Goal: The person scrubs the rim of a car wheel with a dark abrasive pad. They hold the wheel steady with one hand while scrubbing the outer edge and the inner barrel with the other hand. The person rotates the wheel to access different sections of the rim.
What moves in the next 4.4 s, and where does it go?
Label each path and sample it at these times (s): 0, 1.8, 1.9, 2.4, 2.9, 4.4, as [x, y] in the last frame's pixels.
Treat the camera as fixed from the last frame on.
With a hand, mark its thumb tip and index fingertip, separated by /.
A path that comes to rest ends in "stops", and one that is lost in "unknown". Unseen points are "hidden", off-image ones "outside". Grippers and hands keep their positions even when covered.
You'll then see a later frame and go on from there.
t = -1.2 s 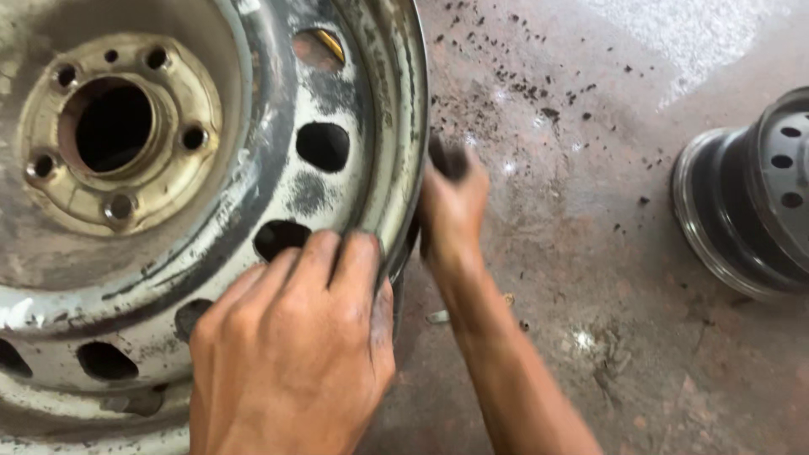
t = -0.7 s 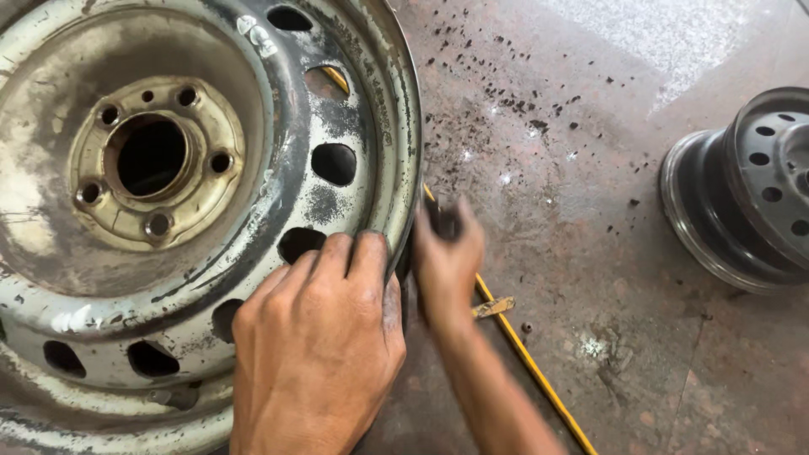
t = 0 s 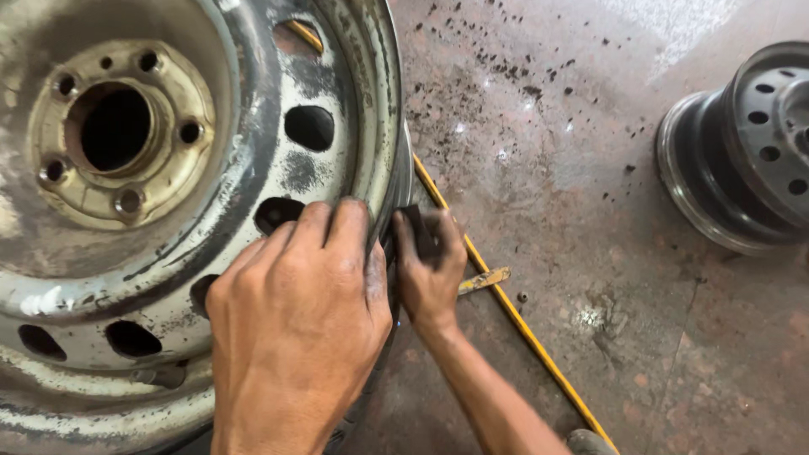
worn grey-green steel wheel rim: [111, 129] hidden [126, 134] [100, 104] [113, 99] [155, 96]
dark abrasive pad: [421, 231] [510, 199] [435, 208] [493, 87] [441, 155] [426, 74]
right hand: [401, 201]/[414, 203] [479, 190]/[493, 171] [408, 193]/[418, 166] [451, 72]/[461, 74] [412, 150]/[419, 156] [408, 95]/[411, 81]

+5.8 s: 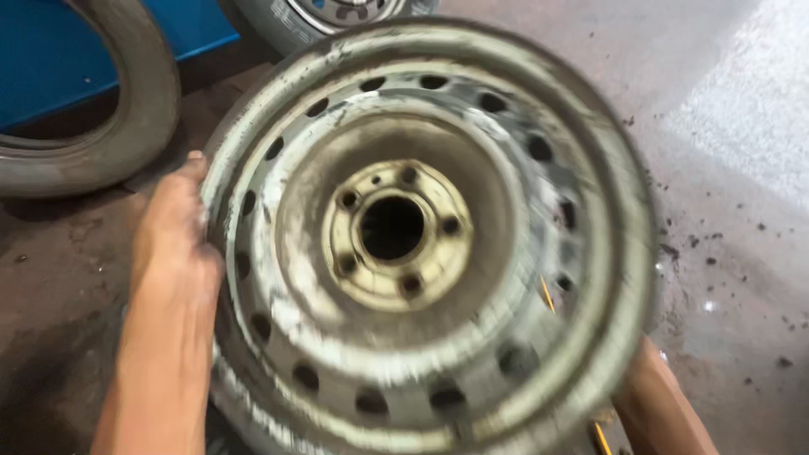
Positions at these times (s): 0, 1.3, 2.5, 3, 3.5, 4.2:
worn grey-green steel wheel rim: [404, 230] hidden [325, 214] [329, 202] [320, 204] [314, 221]
dark abrasive pad: hidden [545, 110] [474, 273] [480, 228] [475, 187] [479, 226]
right hand: [582, 181]/[565, 184] [545, 119]/[542, 106] [460, 250]/[470, 236] [456, 226]/[470, 232] [461, 197]/[476, 199] [459, 209]/[465, 209]

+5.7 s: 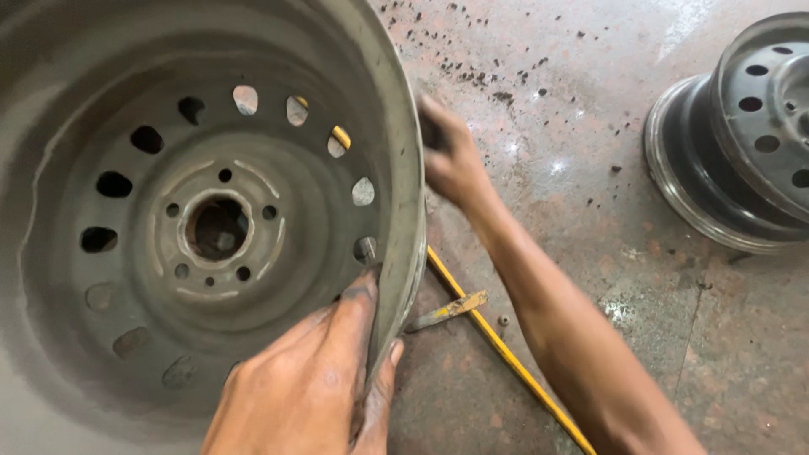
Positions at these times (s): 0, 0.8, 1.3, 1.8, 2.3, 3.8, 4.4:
worn grey-green steel wheel rim: [198, 221] [201, 241] [199, 230] [195, 231] [191, 205] [207, 228] [198, 224]
dark abrasive pad: [429, 130] [444, 194] [447, 176] [432, 155] [428, 146] [428, 114] [553, 234]
left hand: [383, 353]/[366, 275] [392, 340]/[373, 273] [392, 344]/[374, 274] [383, 351]/[363, 276] [370, 356]/[356, 274] [395, 359]/[380, 282] outside/[190, 432]
right hand: [398, 146]/[400, 128] [417, 203]/[424, 195] [406, 169]/[416, 170] [400, 160]/[411, 158] [395, 148]/[400, 133] [393, 136]/[407, 122] [525, 218]/[549, 192]

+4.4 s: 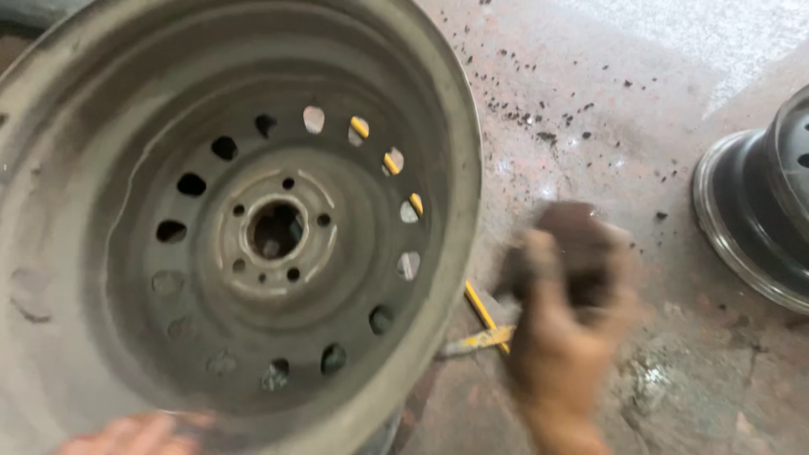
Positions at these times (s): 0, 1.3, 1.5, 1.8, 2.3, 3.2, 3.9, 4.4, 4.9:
worn grey-green steel wheel rim: [253, 221] [227, 214] [242, 209] [246, 205] [238, 207] [228, 218] [220, 227] [238, 207] [235, 206]
dark abrasive pad: [569, 253] [446, 198] [429, 134] [436, 133] [433, 137] [437, 167] [443, 195] [437, 142] [453, 212]
left hand: [210, 429]/[221, 406] [405, 287]/[382, 261] [406, 294]/[378, 251] [409, 304]/[379, 255] [401, 320]/[374, 274] [398, 309]/[368, 264] [397, 287]/[370, 246] [403, 297]/[376, 255] [404, 289]/[378, 247]
right hand: [543, 235]/[568, 216] [417, 181]/[430, 173] [416, 157]/[425, 140] [415, 153]/[418, 127] [406, 145]/[403, 130] [412, 168]/[427, 166] [418, 198]/[431, 187] [413, 153]/[411, 139] [423, 201]/[424, 190]

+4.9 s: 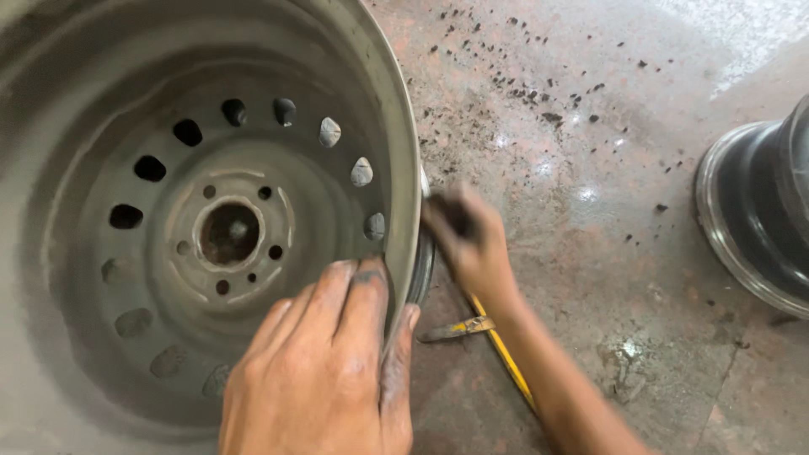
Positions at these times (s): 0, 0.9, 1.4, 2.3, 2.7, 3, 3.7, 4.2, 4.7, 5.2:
worn grey-green steel wheel rim: [209, 227] [181, 240] [189, 237] [188, 251] [188, 271] [186, 268] [186, 268] [209, 270] [206, 256] [196, 241]
dark abrasive pad: [453, 215] [471, 183] [438, 102] [471, 219] [468, 176] [465, 166] [475, 216] [460, 285] [444, 223] [448, 230]
right hand: [419, 203]/[420, 191] [455, 242]/[428, 216] [440, 182]/[406, 160] [446, 277]/[422, 238] [449, 253]/[423, 210] [446, 233]/[432, 212] [445, 286]/[426, 244] [436, 323]/[423, 258] [455, 295]/[428, 223] [451, 245]/[415, 189]

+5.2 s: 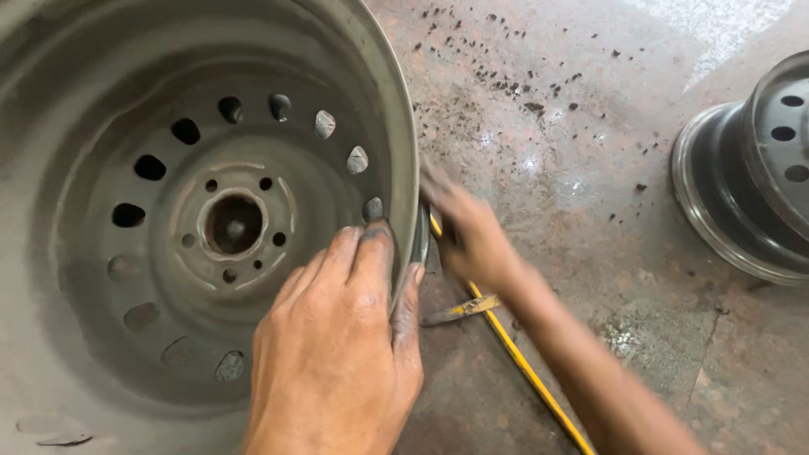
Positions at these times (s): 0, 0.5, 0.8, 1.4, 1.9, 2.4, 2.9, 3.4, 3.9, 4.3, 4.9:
worn grey-green steel wheel rim: [212, 219] [205, 224] [178, 217] [158, 226] [176, 218] [184, 214] [170, 226] [166, 224] [172, 230] [172, 232] [175, 238]
dark abrasive pad: [441, 215] [558, 244] [429, 184] [431, 113] [447, 172] [434, 184] [438, 152] [433, 139] [433, 131] [445, 181] [450, 213]
left hand: [411, 273]/[380, 229] [326, 413]/[292, 371] [257, 434]/[194, 422] [369, 291]/[319, 297] [387, 267]/[360, 260] [381, 275]/[356, 261] [372, 279]/[353, 270] [378, 283]/[357, 267] [385, 280]/[363, 262] [381, 274]/[357, 263] [382, 270]/[355, 263]
right hand: [444, 230]/[409, 176] [512, 241]/[503, 218] [409, 191]/[403, 157] [432, 204]/[393, 160] [449, 239]/[404, 178] [432, 244]/[401, 182] [441, 240]/[401, 176] [429, 206]/[401, 177] [429, 217]/[404, 186] [439, 248]/[405, 208] [420, 218]/[453, 185]

